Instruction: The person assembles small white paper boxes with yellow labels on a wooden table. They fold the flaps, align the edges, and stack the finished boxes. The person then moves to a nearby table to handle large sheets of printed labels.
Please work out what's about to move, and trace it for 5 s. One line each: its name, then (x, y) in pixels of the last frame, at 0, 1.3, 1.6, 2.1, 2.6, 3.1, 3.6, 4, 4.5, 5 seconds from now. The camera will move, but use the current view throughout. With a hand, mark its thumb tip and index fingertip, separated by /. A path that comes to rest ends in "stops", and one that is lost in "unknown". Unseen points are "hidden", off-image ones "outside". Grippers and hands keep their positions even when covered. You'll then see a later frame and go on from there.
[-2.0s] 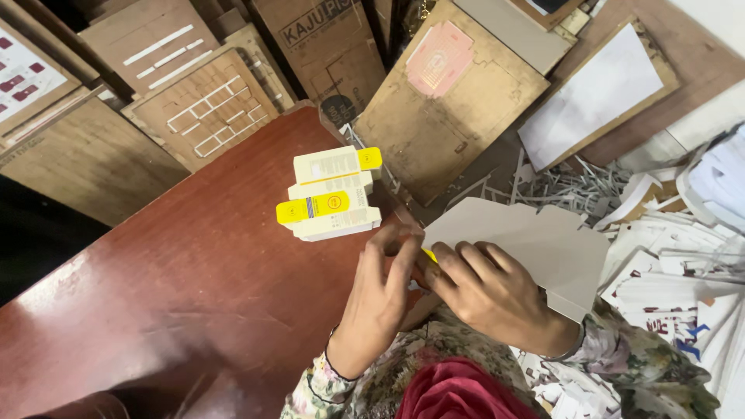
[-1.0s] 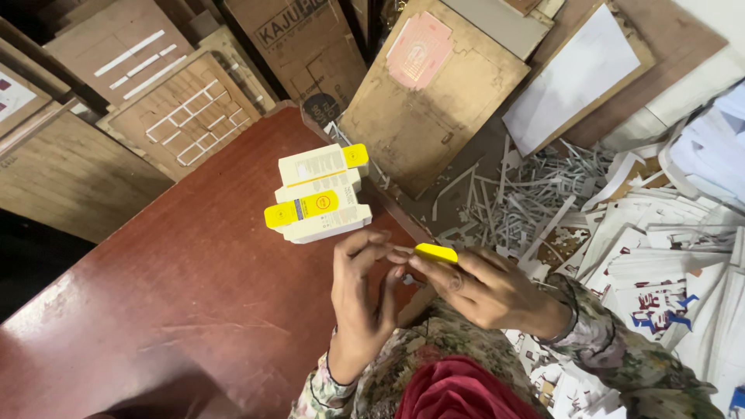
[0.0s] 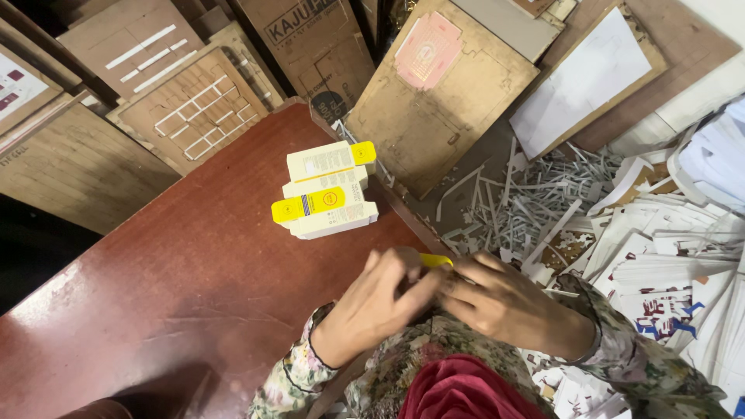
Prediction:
white and yellow carton blank: (433, 263) (430, 276) (426, 290) (430, 315) (433, 308) (438, 284) (412, 267) (423, 274) (461, 238) (463, 238)
left hand: (418, 292)/(439, 273) (438, 276)/(382, 235) (434, 279)/(387, 261) (439, 297)/(406, 273) (429, 290)/(423, 273) (394, 281)/(405, 280) (378, 227)/(392, 230) (407, 240)/(411, 234) (429, 238)/(433, 226) (444, 229)/(459, 205)
right hand: (455, 305)/(448, 296) (433, 248)/(447, 211) (427, 258)/(424, 225) (429, 299)/(415, 257) (443, 275)/(443, 269) (475, 259)/(489, 250) (433, 298)/(437, 197) (437, 290)/(448, 198) (452, 283)/(485, 183) (469, 221)/(474, 216)

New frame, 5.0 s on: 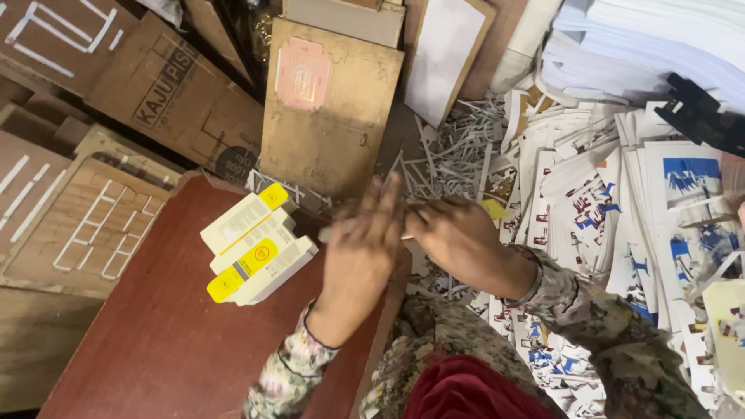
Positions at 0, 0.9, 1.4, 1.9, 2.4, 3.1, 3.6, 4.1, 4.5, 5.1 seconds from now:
white and yellow carton blank: (407, 233) (429, 179) (425, 189) (423, 185) (398, 129) (403, 128) (420, 190) (441, 179) (420, 107) (411, 188)
left hand: (383, 230)/(387, 204) (408, 191)/(363, 154) (421, 184)/(411, 186) (387, 206)/(373, 211) (372, 188)/(387, 188) (414, 154)/(378, 127) (404, 175)/(402, 164) (385, 179)/(378, 187) (370, 158)/(391, 162) (404, 190)/(369, 147)
right hand: (413, 213)/(417, 206) (449, 201)/(442, 187) (435, 194)/(427, 176) (433, 157)/(449, 151) (432, 160)/(435, 130) (419, 162)/(412, 140) (409, 169)/(413, 141) (456, 137)/(476, 116) (390, 231)/(398, 172) (447, 155)/(440, 145)

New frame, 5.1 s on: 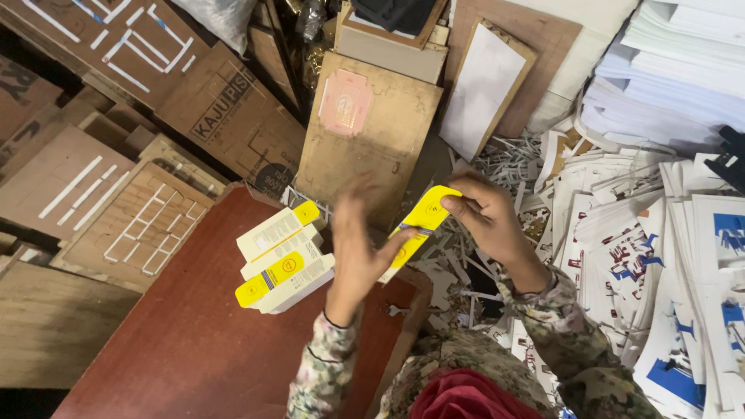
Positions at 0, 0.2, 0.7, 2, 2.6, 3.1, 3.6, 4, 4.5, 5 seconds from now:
white and yellow carton blank: (417, 230) (419, 251) (402, 248) (401, 223) (388, 251) (389, 257) (378, 242) (377, 243) (388, 232) (371, 243)
left hand: (411, 232)/(379, 193) (425, 259)/(418, 205) (404, 236)/(389, 223) (396, 247)/(395, 226) (391, 239)/(384, 233) (361, 229)/(361, 222) (369, 243)/(360, 240) (366, 253)/(359, 248) (347, 252)/(348, 241) (345, 273)/(339, 247)
right hand: (449, 201)/(442, 192) (447, 198)/(441, 186) (410, 240)/(405, 200) (396, 248)/(397, 202) (397, 230)/(400, 218) (402, 259)/(397, 201) (406, 246)/(418, 238) (411, 250)/(422, 242) (432, 223)/(427, 198) (416, 213)/(411, 198)

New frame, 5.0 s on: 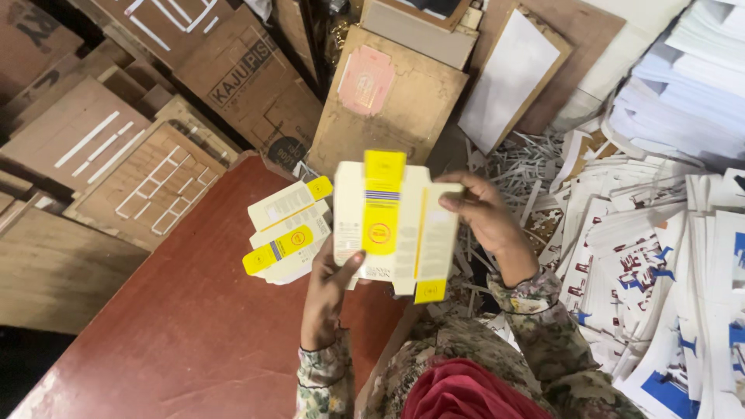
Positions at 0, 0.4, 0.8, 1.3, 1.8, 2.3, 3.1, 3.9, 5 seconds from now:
white and yellow carton blank: (393, 228) (386, 251) (396, 284) (399, 266) (373, 239) (348, 228) (366, 230) (353, 275) (307, 241)
left hand: (364, 255)/(360, 228) (358, 295)/(353, 268) (348, 272)/(344, 241) (341, 241)/(349, 227) (353, 273)/(353, 253) (337, 263)/(336, 247) (358, 264)/(363, 253) (305, 282)/(299, 264) (270, 278)/(251, 268)
right hand: (443, 203)/(439, 187) (425, 229)/(419, 218) (429, 250)/(423, 243) (440, 260)/(430, 247) (431, 240)/(421, 232) (425, 240)/(415, 239) (409, 254)/(397, 254) (434, 279)/(421, 284) (340, 200)/(340, 184)

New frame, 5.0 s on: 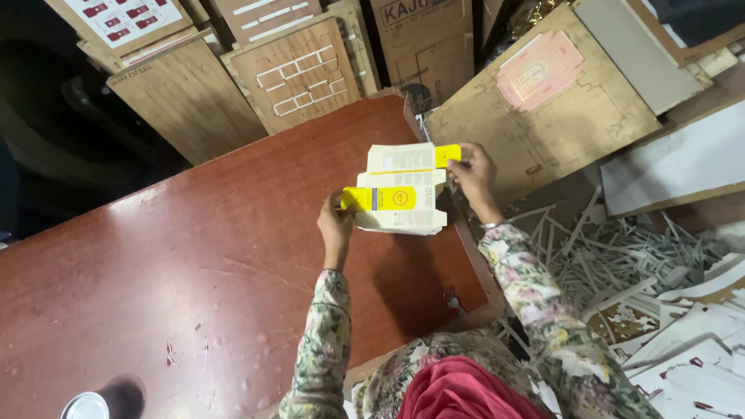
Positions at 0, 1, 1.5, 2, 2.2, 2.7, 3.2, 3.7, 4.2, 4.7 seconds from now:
white and yellow carton blank: (399, 189) (402, 195) (404, 195) (400, 193) (400, 192) (388, 196) (391, 200) (384, 150) (385, 136) (355, 112)
stack of white and yellow carton blanks: (399, 198) (402, 201) (404, 200) (400, 198) (400, 198) (388, 201) (392, 205) (385, 156) (386, 142) (369, 128)
left hand: (351, 206)/(338, 189) (353, 210)/(358, 189) (351, 210)/(358, 194) (351, 203)/(358, 190) (351, 204)/(359, 187) (361, 234)/(372, 231) (389, 221)/(394, 218) (376, 166)/(378, 167) (376, 149)/(379, 152) (321, 269)/(331, 259)
right hand: (450, 163)/(458, 147) (448, 177)/(439, 154) (451, 179)/(440, 160) (425, 159)/(440, 114) (393, 190)/(400, 150) (390, 209)/(380, 184) (431, 181)/(443, 156) (429, 139)/(426, 138) (427, 123)/(425, 127) (448, 181)/(457, 167)

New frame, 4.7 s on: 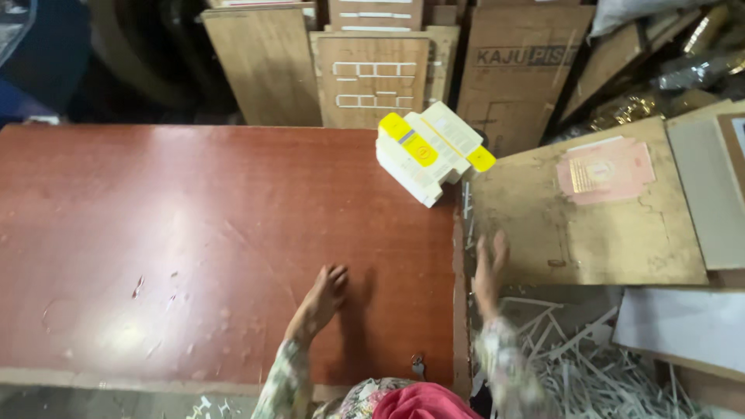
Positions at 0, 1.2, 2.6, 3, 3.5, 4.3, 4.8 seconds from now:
left hand: (322, 271)/(334, 265) (244, 373)/(257, 370) outside outside outside outside outside
right hand: (483, 245)/(497, 234) (293, 262)/(300, 259) outside outside outside outside outside

